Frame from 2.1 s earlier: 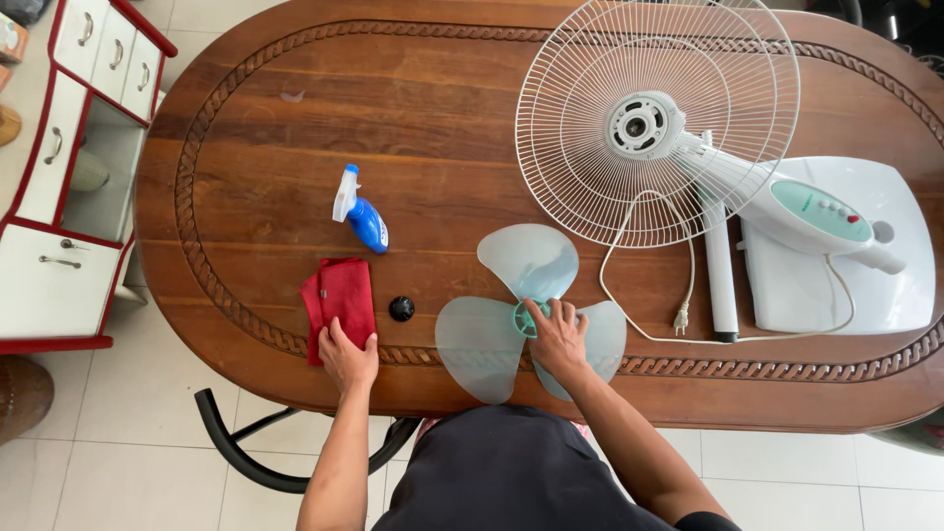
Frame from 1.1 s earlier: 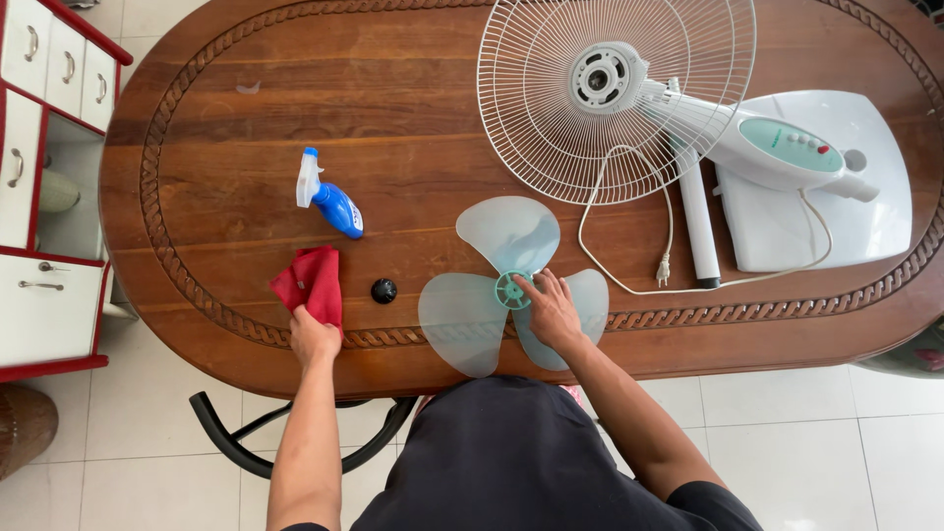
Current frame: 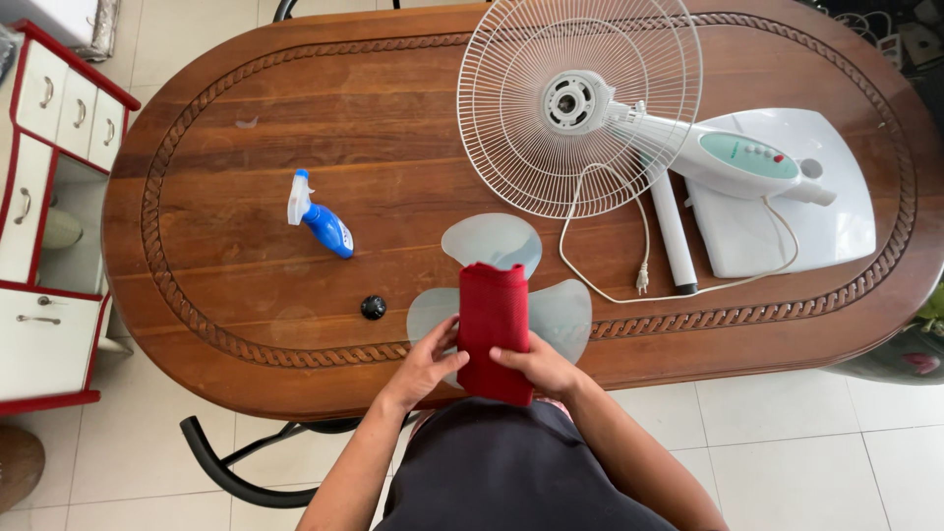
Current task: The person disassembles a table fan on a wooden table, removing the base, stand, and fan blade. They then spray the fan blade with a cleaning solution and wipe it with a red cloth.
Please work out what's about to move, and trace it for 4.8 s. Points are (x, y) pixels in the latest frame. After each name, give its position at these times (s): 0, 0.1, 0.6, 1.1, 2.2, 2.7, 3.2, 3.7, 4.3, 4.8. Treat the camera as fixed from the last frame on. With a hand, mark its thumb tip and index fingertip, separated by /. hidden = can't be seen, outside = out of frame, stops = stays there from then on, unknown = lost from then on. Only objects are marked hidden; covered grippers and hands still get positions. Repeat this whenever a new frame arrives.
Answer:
red cloth: (494, 332) (491, 343) (542, 326) (641, 328) (634, 339) (653, 349) (632, 342) (553, 329) (525, 315) (528, 296)
blue spray bottle: (322, 221) (322, 221) (322, 221) (322, 221) (322, 221) (322, 221) (322, 221) (322, 221) (338, 220) (390, 280)
left hand: (466, 353)/(462, 316) (477, 356)/(475, 324) (527, 332)/(519, 312) (622, 326)/(619, 302) (638, 344)/(626, 308) (662, 371)/(633, 302) (635, 342)/(617, 316) (472, 302)/(438, 286) (345, 220)/(304, 193) (391, 261)/(388, 231)
right hand: (493, 350)/(478, 330) (492, 365)/(477, 338) (563, 342)/(556, 327) (685, 340)/(644, 309) (653, 371)/(660, 319) (658, 363)/(657, 311) (665, 334)/(652, 304) (570, 331)/(574, 301) (538, 320)/(547, 300) (539, 302)/(552, 279)

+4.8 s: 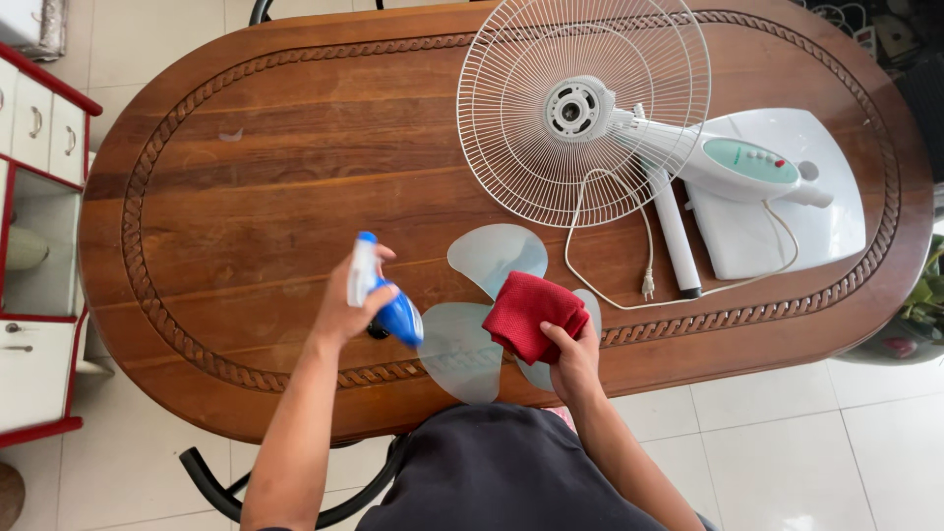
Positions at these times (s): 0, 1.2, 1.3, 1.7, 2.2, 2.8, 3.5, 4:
red cloth: (534, 316) (629, 276) (631, 276) (622, 284) (605, 290) (571, 301) (539, 312) (523, 312)
blue spray bottle: (389, 302) (557, 388) (552, 391) (556, 394) (532, 395) (486, 391) (339, 266) (311, 255)
left hand: (392, 287)/(388, 256) (543, 360)/(550, 330) (545, 361)/(555, 345) (550, 365)/(559, 345) (536, 371)/(544, 344) (499, 366)/(510, 340) (335, 237)/(317, 228) (305, 257)/(276, 238)
right hand: (546, 323)/(558, 297) (639, 294)/(662, 269) (639, 295)/(662, 269) (633, 303)/(655, 278) (614, 309)/(637, 284) (580, 319)/(603, 294) (546, 330)/(571, 308) (532, 326)/(556, 305)

